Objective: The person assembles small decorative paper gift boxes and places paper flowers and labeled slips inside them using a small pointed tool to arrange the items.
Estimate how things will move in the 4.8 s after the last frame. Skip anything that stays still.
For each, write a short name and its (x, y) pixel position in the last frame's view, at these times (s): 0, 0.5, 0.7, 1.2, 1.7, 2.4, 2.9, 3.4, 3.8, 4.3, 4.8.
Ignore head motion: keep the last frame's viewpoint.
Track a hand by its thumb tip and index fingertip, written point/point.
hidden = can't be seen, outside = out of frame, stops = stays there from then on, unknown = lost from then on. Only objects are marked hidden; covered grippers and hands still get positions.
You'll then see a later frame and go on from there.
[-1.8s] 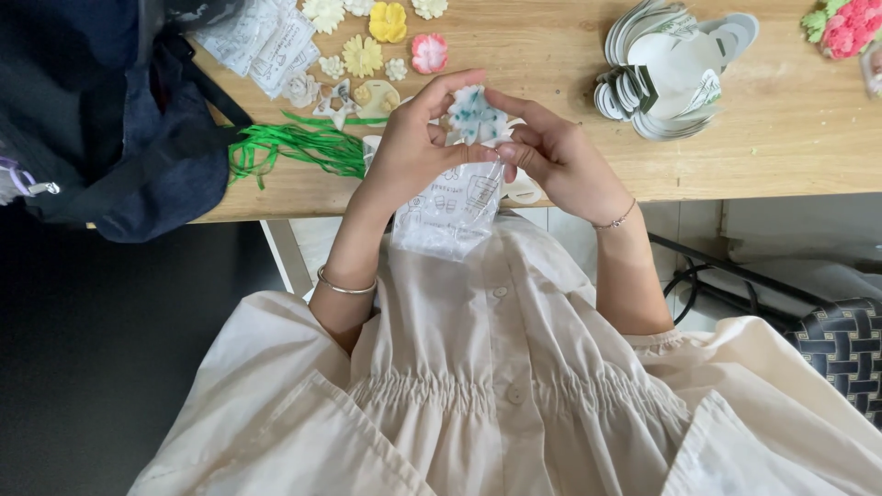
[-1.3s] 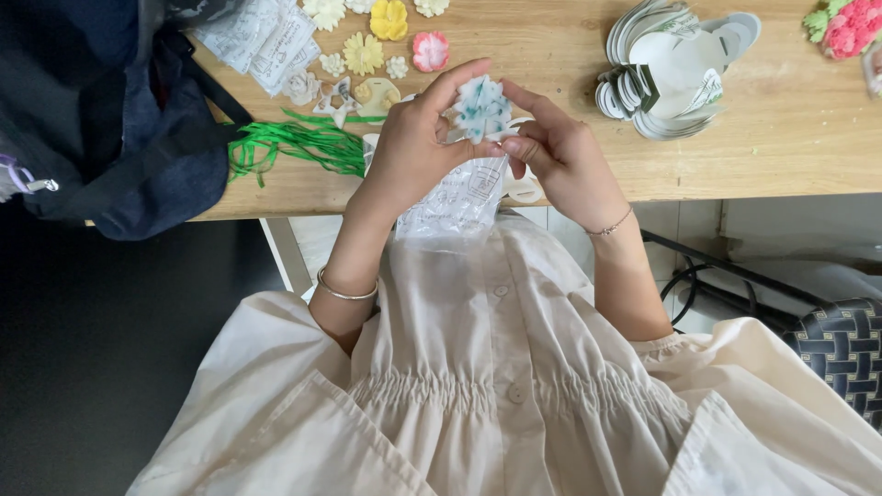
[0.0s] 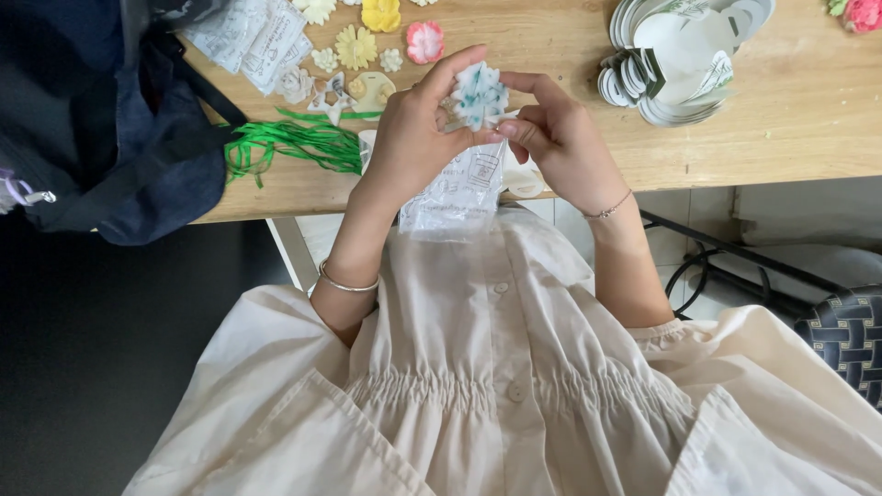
pale blue flower: (478, 96) (480, 97) (481, 97) (484, 98) (487, 100) (486, 96) (486, 95) (482, 76) (456, 67) (452, 50) (453, 48)
printed plastic packet: (452, 190) (455, 189) (455, 189) (458, 192) (458, 192) (458, 185) (460, 183) (472, 178) (456, 157) (457, 144) (458, 142)
yellow pointed tool with white tips: (509, 116) (504, 114) (506, 114) (514, 121) (515, 116) (513, 112) (512, 104) (523, 92) (539, 157) (512, 102) (514, 105)
left hand: (498, 138)/(480, 47) (497, 139)/(482, 48) (493, 140)/(485, 52) (503, 138)/(485, 53) (500, 143)/(490, 51) (498, 140)/(488, 47) (499, 137)/(486, 46) (508, 114)/(475, 30) (476, 92)/(443, 22) (470, 72)/(438, 18) (473, 72)/(440, 14)
right hand: (502, 127)/(497, 83) (505, 118)/(504, 84) (505, 119)/(506, 86) (512, 129)/(507, 84) (508, 125)/(510, 90) (506, 121)/(509, 83) (505, 115)/(513, 77) (529, 95)/(529, 72) (499, 77)/(484, 74) (477, 89)/(481, 60) (480, 87)/(489, 42)

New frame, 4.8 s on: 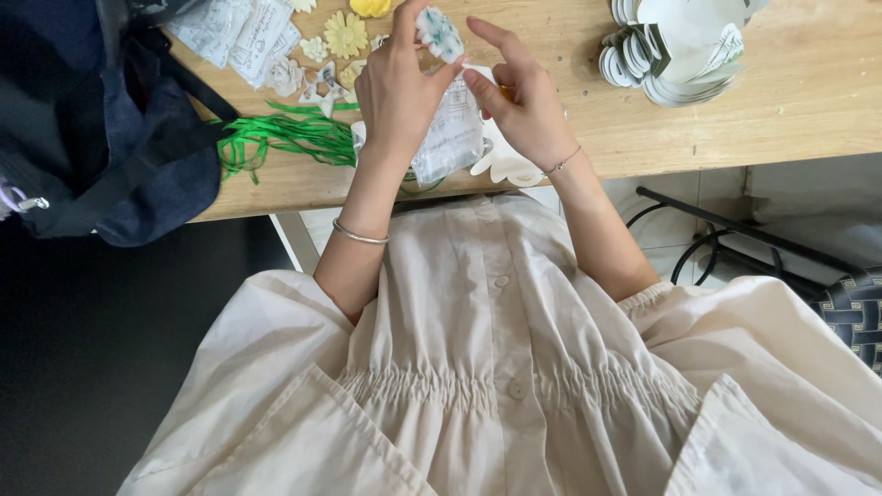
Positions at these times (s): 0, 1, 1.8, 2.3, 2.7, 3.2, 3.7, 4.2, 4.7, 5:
pale blue flower: (440, 34) (471, 40) (471, 43) (465, 44) (464, 42) (467, 48) (465, 48) (469, 50) stops
printed plastic packet: (449, 132) (459, 162) (461, 164) (454, 163) (458, 160) stops
yellow pointed tool with white tips: (504, 91) (493, 62) (499, 53) (493, 64) (495, 61) (501, 52) (498, 62) (501, 66) (499, 64) (502, 70)
left hand: (462, 58)/outside (471, 60)/(466, 21) (473, 63)/(471, 27) (467, 64)/(461, 27) (468, 58)/(458, 26) (469, 63)/(460, 29) (469, 63)/(460, 29) (470, 64)/(465, 30) stops
right hand: (469, 74)/(476, 27) (483, 70)/(489, 14) (493, 58)/(498, 23) (487, 73)/(492, 26) (488, 68)/(492, 23) (496, 62)/(498, 29) (490, 73)/(496, 35) (494, 73)/(500, 36) (492, 74)/(500, 34) (492, 80)/(498, 41)

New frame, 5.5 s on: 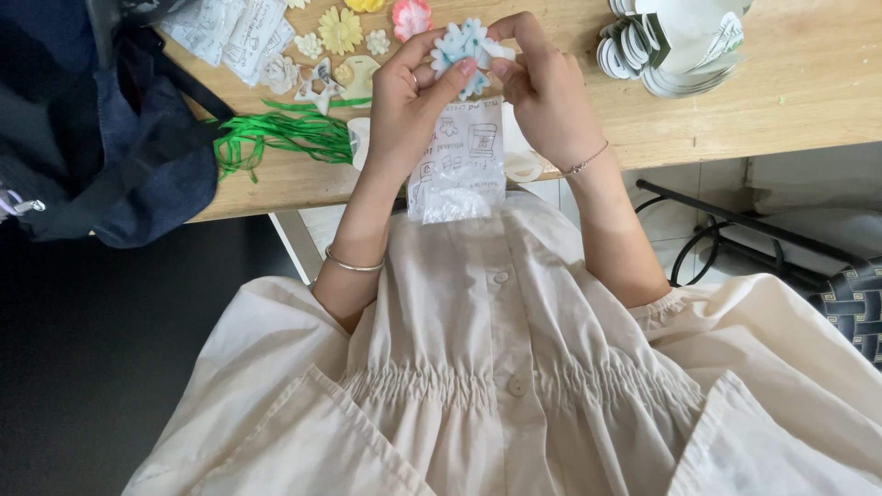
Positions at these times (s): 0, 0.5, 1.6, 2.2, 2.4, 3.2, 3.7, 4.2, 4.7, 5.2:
pale blue flower: (464, 52) (436, 59) (457, 63) (474, 47) (447, 45) outside outside outside outside outside
printed plastic packet: (460, 161) (450, 130) (460, 146) (458, 150) (442, 140) outside outside outside (453, 32) (408, 151)
yellow pointed tool with white tips: (500, 52) (528, 86) (514, 104) (533, 102) (536, 101) (525, 68) (524, 71) (525, 70) (554, 71) (633, 167)
unfolded white and green paper box: (358, 138) (358, 138) (358, 138) (358, 138) (358, 138) (358, 138) (358, 138) (358, 138) (358, 138) (380, 136)
left hand: (467, 65)/(461, 31) (426, 55)/(434, 53) (449, 78)/(461, 59) (460, 72)/(462, 69) (436, 68)/(439, 66) outside outside outside outside (421, 72)/(417, 67)
right hand: (493, 62)/(496, 37) (485, 58)/(486, 38) (492, 32)/(471, 47) (503, 42)/(499, 41) (505, 36)/(493, 34) (507, 72)/(501, 59) (507, 73)/(499, 64) (506, 73)/(500, 62) (533, 79)/(529, 63) (541, 125)/(561, 90)

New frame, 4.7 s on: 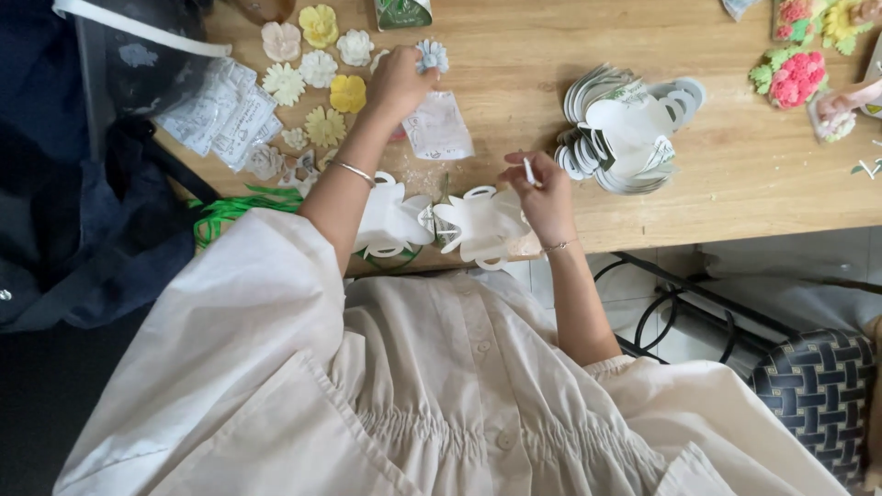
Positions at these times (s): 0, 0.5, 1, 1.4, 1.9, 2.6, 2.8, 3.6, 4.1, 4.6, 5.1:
printed plastic packet: (437, 127) (395, 246) (354, 298) (346, 276) (393, 266) (433, 285) (410, 280) (401, 286) stops
yellow pointed tool with white tips: (529, 172) (600, 254) (558, 182) (540, 185) (533, 256) (639, 214) (744, 157) (702, 120) (725, 155) (679, 139) (697, 129)
unfolded white and green paper box: (390, 220) (388, 222) (386, 223) (365, 185) (452, 173) (596, 151) (665, 126) (662, 125) (688, 139) (658, 130) (659, 121)
unfolded white and green paper box: (482, 226) (490, 222) (500, 188) (486, 192) (520, 203) stops
left hand: (437, 69)/(420, 58) (410, 179)/(405, 171) (354, 249)/(308, 226) (312, 219)/(295, 196) (368, 197)/(357, 182) (454, 214)/(442, 179) (424, 206)/(416, 182) (406, 209)/(404, 195) stops
right hand: (511, 178)/(507, 163) (517, 213)/(535, 182) (553, 175)/(563, 154) (518, 181)/(548, 163) (483, 202)/(504, 143) (610, 169)/(612, 146) (707, 125)/(707, 106) (669, 133)/(663, 116) (679, 144)/(683, 131) (655, 149)/(653, 130) (681, 124)/(682, 123)

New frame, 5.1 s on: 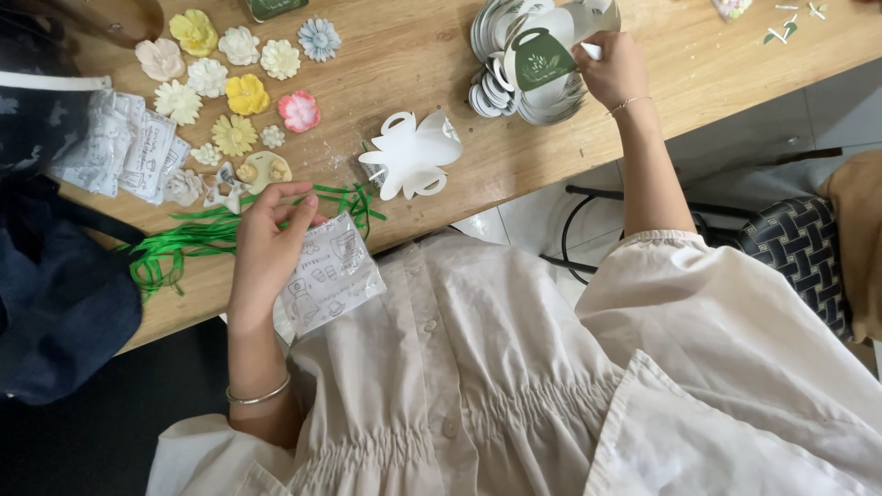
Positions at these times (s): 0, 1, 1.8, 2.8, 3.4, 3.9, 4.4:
printed plastic packet: (332, 274) (332, 279) (325, 256) (279, 183) (300, 191) (301, 196) (294, 200)
yellow pointed tool with white tips: (593, 52) (603, 96) (605, 115) (398, 190) (387, 201) (386, 205) (396, 200)
left hand: (314, 200)/(311, 189) (318, 205)/(313, 194) (282, 189)/(281, 189) (279, 182)/(209, 157) (256, 176)/(250, 167) (262, 178)/(248, 168) (242, 192)/(244, 191)
right hand: (576, 51)/(578, 50) (531, 90)/(564, 90) (546, 69)/(551, 67) (345, 144)/(340, 142) (335, 174)/(340, 176) (345, 183)/(357, 175) (363, 172)/(361, 174)

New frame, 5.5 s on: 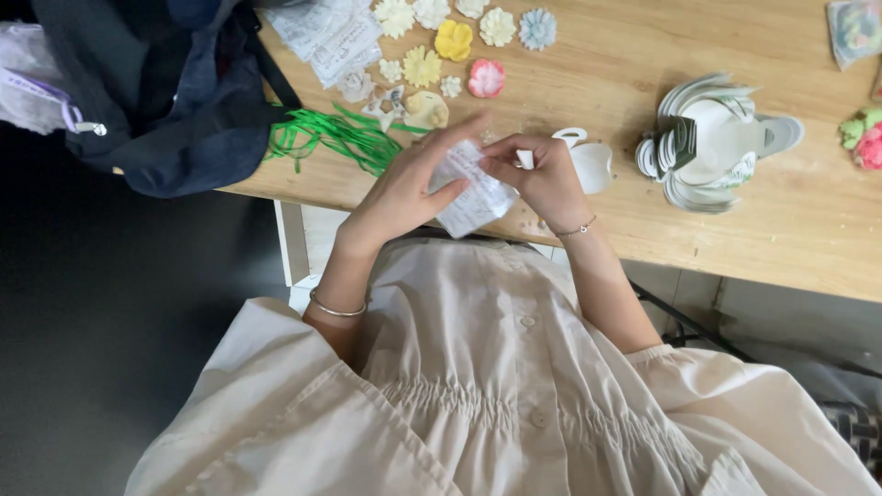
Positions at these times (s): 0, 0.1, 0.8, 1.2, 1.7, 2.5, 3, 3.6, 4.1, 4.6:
printed plastic packet: (473, 190) (464, 189) (338, 5) (351, 15) (349, 21) (347, 36) stops
yellow pointed tool with white tips: (525, 161) (539, 196) (534, 191) (531, 193) (553, 203) (547, 185) (536, 188) (529, 190) (528, 164) hidden
left hand: (468, 188)/(482, 114) (455, 181)/(478, 154) (342, 16)/outside (354, 25)/outside (324, 2)/outside (524, 140)/(530, 134) (528, 138)/(530, 143) (518, 127)/(516, 146) (488, 136)/(489, 127) (549, 161)/(544, 115)
right hand: (485, 166)/(486, 159) (486, 166)/(485, 155) (507, 161)/(495, 149) (503, 166)/(490, 154) (527, 174)/(517, 161) (548, 147)/(521, 157) (533, 151)/(514, 164) (523, 154)/(510, 170) (488, 173)/(501, 156) (492, 193)/(489, 175)

